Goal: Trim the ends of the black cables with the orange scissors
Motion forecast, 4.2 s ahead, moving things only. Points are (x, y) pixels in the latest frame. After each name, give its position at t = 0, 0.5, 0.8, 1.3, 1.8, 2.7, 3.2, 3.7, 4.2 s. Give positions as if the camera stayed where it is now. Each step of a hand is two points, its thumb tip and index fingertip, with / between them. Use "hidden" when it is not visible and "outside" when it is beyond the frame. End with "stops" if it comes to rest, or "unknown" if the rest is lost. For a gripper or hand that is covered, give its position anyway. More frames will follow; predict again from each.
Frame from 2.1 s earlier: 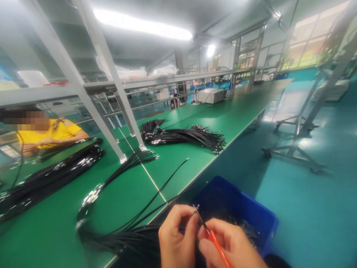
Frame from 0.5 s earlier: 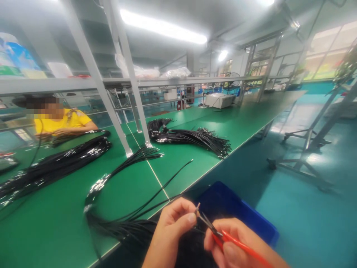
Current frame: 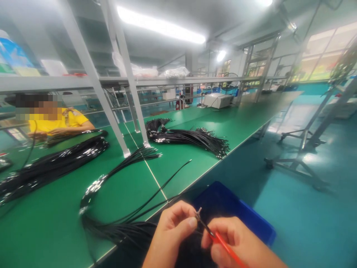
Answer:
orange scissors: (218, 239) (244, 224) (252, 215) (254, 215) (247, 220) (226, 231) (228, 228) (228, 224) (224, 224)
black cable: (197, 216) (206, 216) (216, 229) hidden hidden hidden hidden hidden hidden
black cable: (153, 207) (153, 207) (153, 207) (169, 201) (223, 209) (211, 222) (207, 222) (206, 218) (203, 218)
left hand: (198, 218)/(195, 220) (198, 215)/(207, 221) (209, 225)/(215, 229) (208, 190)/(205, 185) (208, 215)/(209, 221) (207, 216)/(207, 226) (205, 215)/(202, 223) (195, 211)/(196, 209) (203, 221)/(203, 225)
right hand: (206, 250)/(204, 250) (245, 232)/(225, 225) (246, 214)/(233, 205) (239, 200)/(233, 198) (228, 205)/(231, 199) (207, 216)/(212, 215) (210, 218)/(214, 214) (212, 215)/(214, 208) (207, 210)/(210, 208)

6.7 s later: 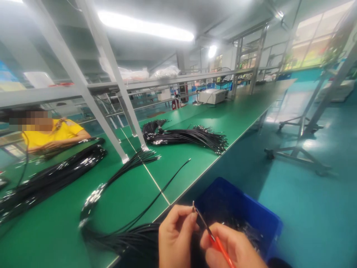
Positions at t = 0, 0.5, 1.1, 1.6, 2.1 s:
black cable: (194, 211) (197, 213) (211, 218) (211, 220) (215, 220)
left hand: (196, 212)/(197, 214) (198, 214)/(200, 216) (210, 221)/(213, 231) (211, 222)/(211, 232) (209, 221)/(214, 232)

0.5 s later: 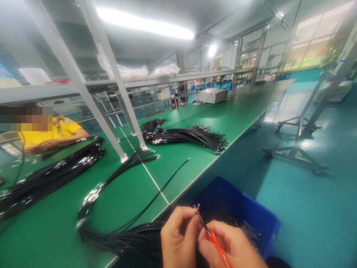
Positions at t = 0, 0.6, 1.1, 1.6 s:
black cable: (196, 213) (210, 218) (210, 219) (214, 219)
left hand: (197, 214)/(200, 216) (209, 221)/(212, 231) (210, 222)/(211, 232) (209, 220)/(214, 232)

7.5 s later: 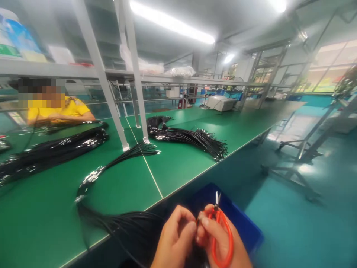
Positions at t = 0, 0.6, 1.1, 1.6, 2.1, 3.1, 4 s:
orange scissors: (218, 225) (218, 223) (216, 224) (215, 224) (214, 224) (217, 228) (216, 232)
black cable: (197, 223) (199, 217) (195, 217) (193, 217) (190, 215) stops
left hand: (200, 219)/(196, 226) (201, 211)/(197, 216) (196, 211)/(193, 219) (191, 209)/(193, 218) (186, 206)/(186, 214) (196, 218)/(189, 227) (191, 216)/(185, 226)

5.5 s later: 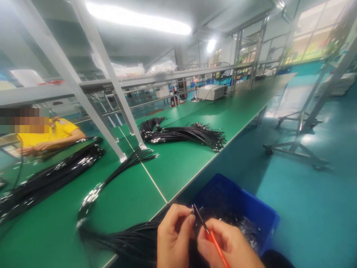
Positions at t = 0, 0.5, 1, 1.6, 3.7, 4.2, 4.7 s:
orange scissors: (211, 236) (211, 237) (215, 230) (220, 221) hidden (242, 205) hidden
black cable: (192, 213) (194, 215) (198, 214) (205, 217) (206, 213) (208, 191) (178, 246)
left hand: (194, 213)/(195, 217) (196, 214)/(198, 222) (198, 215)/(199, 222) (204, 220)/(208, 230) (198, 216)/(205, 224) (204, 203)/(208, 201) (108, 251)/(124, 223)

